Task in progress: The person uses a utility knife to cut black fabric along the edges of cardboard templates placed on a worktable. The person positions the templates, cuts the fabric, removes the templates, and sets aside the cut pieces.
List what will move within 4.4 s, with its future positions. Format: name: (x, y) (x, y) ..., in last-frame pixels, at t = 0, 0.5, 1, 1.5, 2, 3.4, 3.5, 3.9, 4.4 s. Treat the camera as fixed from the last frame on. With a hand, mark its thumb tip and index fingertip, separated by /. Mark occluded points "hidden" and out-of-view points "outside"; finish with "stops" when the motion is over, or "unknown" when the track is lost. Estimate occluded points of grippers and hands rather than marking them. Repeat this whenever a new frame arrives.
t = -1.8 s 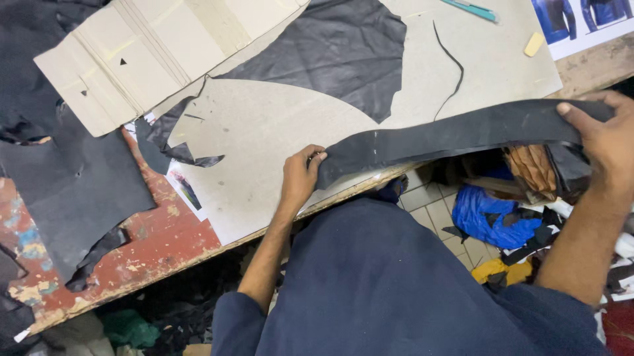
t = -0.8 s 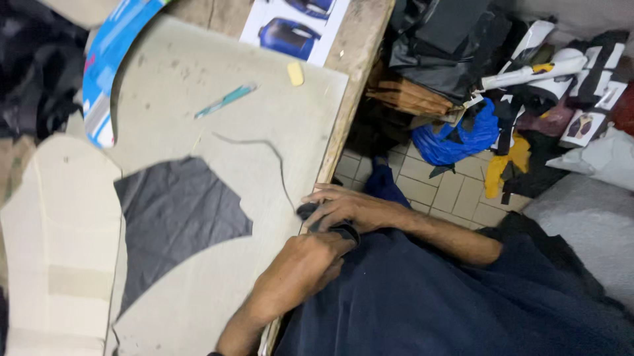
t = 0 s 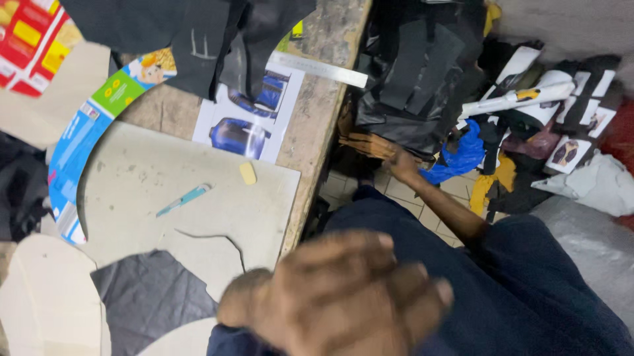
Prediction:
shiny black leather piece: (149, 297) (149, 297) (163, 272) (177, 298) (179, 299) outside stops
matte dark grey leather template panel: hidden hidden hidden hidden hidden hidden (109, 97) (197, 275) (202, 283)
stack of black leather pieces with chalk mark: (203, 44) (203, 44) (203, 44) (203, 44) (203, 44) (203, 44) (190, 66) (188, 125) hidden
left hand: (400, 290)/(405, 273) outside (128, 323)/(109, 337) (195, 338)/(194, 345) (215, 343)/(213, 353) (258, 243)/(236, 239) (249, 245)/(233, 239) (215, 290)/(202, 296) (192, 313)/(172, 318)
right hand: (381, 162)/(385, 143) (289, 204)/(277, 203) (223, 285)/(220, 268) (231, 247)/(230, 241) (237, 327)/(201, 309) unknown

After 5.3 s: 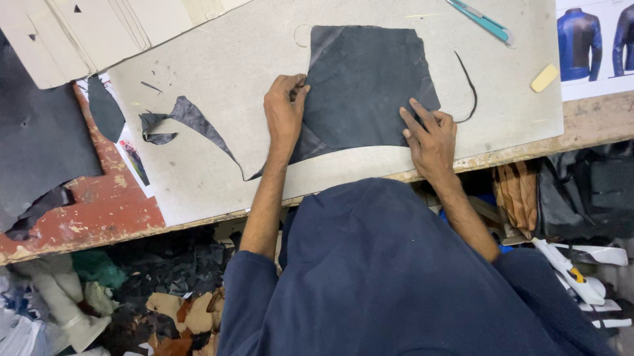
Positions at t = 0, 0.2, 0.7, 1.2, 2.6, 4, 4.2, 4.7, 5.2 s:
shiny black leather piece: (362, 87) (362, 87) (362, 87) (362, 87) (354, 60) (364, 87) stops
left hand: (306, 87)/(303, 76) (303, 94)/(303, 81) (327, 117)/(333, 102) (339, 115)/(342, 100) (401, 128)/(401, 79) (392, 105)/(390, 58) (382, 106)/(373, 59) (385, 107)/(376, 56) (386, 107)/(377, 53)
right hand: (405, 130)/(401, 112) (403, 131)/(401, 113) (406, 133)/(404, 113) (414, 125)/(415, 106) (412, 33)/(414, 38) (397, 106)/(407, 75) (398, 105)/(407, 75) (398, 104)/(406, 74) (399, 135)/(402, 112)

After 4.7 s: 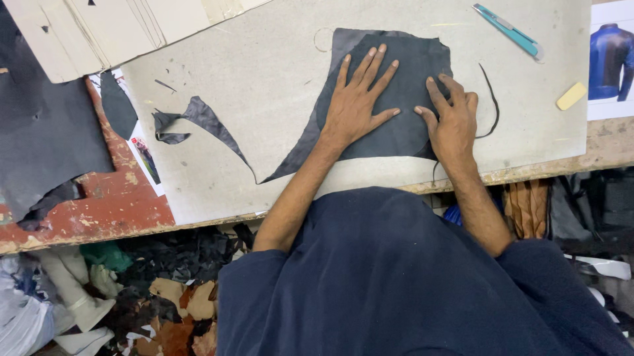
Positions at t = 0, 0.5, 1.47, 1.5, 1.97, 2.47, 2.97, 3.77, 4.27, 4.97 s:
teal utility knife: (507, 31) (507, 31) (507, 31) (507, 31) (507, 31) (499, 24) (448, 54) (453, 63) (450, 67) (428, 152)
left hand: (402, 115)/(397, 63) (403, 115)/(398, 60) (399, 122)/(397, 60) (398, 122)/(397, 60) (416, 106)/(423, 45) (418, 110)/(431, 42) (419, 112)/(433, 49) (425, 117)/(436, 52) (427, 121)/(440, 65) (426, 123)/(439, 68)
right hand: (416, 112)/(427, 83) (414, 145)/(420, 121) (411, 149)/(416, 123) (411, 149)/(416, 123) (411, 149)/(416, 122) (494, 13)/(505, 9) (442, 53)/(453, 52) (457, 70)/(463, 73) (447, 82)/(454, 80) (422, 166)/(430, 165)

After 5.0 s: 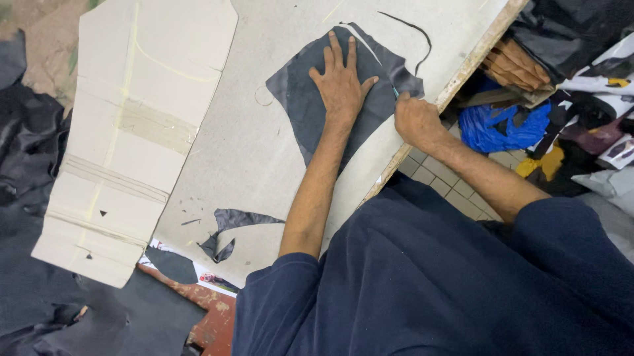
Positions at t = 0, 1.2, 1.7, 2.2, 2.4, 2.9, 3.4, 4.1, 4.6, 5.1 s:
teal utility knife: (398, 97) (417, 15) (311, 37) outside outside (282, 68) (283, 72) (304, 33) (347, 47) (309, 136)
small triangular black leather offcut: hidden hidden hidden hidden hidden hidden hidden (271, 77) (265, 7) (265, 7)
left hand: (377, 80)/(349, 38) (348, 91)/(313, 66) (345, 101)/(301, 72) (351, 103)/(300, 70) (350, 96)/(302, 75) (349, 94)/(315, 90) (352, 97)/(317, 91) (345, 93)/(306, 83) (310, 89)/(308, 77) (301, 103)/(313, 71)
right hand: (404, 110)/(408, 104) (411, 22)/(406, 18) (296, 53)/(286, 54) outside outside (295, 99)/(286, 107) (294, 104)/(288, 109) (300, 39)/(291, 43) (346, 54)/(340, 50) (305, 133)/(300, 124)

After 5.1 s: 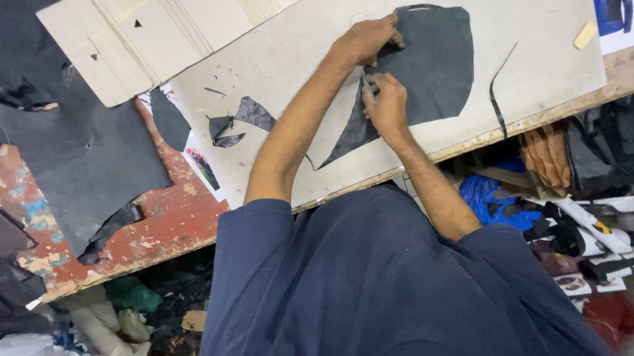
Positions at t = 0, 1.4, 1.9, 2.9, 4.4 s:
shiny black leather piece: (424, 65) (416, 62) (610, 93) (565, 210) hidden
matte dark grey leather template panel: (424, 65) (419, 61) (620, 84) (570, 208) hidden
teal utility knife: (369, 91) outside stops
left hand: (375, 62)/(405, 41) (373, 63)/(351, 56) (532, 113)/(557, 89) (610, 192)/(632, 190) (428, 126)/(422, 118)
right hand: (364, 88)/(366, 77) (482, 50)/(486, 23) (524, 125)/(550, 64) (551, 223)/(582, 229) (601, 80)/(597, 61)

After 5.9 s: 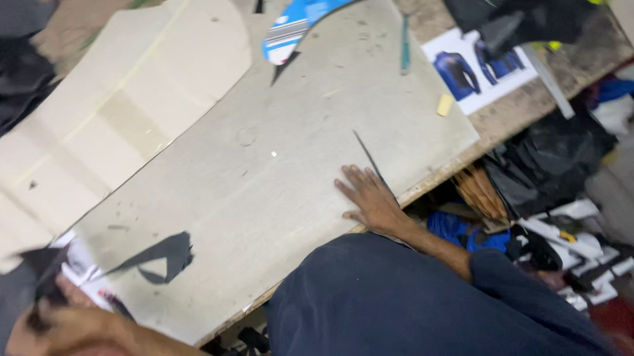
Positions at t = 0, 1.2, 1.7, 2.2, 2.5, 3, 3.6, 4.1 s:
straggly black leather scrap: (109, 269) (384, 178) (480, 107) hidden hidden hidden hidden hidden
stack of black leather pieces with chalk mark: (515, 20) (515, 20) (515, 20) (515, 20) outside (520, 6) (515, 27) (515, 27)
curved blue printed cardboard template: (297, 22) (297, 22) (297, 22) (297, 22) (297, 22) outside outside outside
left hand: (36, 298)/(38, 295) (422, 161)/(422, 154) (487, 126)/(496, 113) (478, 125)/(486, 114) (492, 127)/(493, 121) (475, 115)/(479, 104) outside outside
right hand: (348, 212)/(343, 177) (417, 188)/(421, 182) (467, 132)/(459, 120) unknown

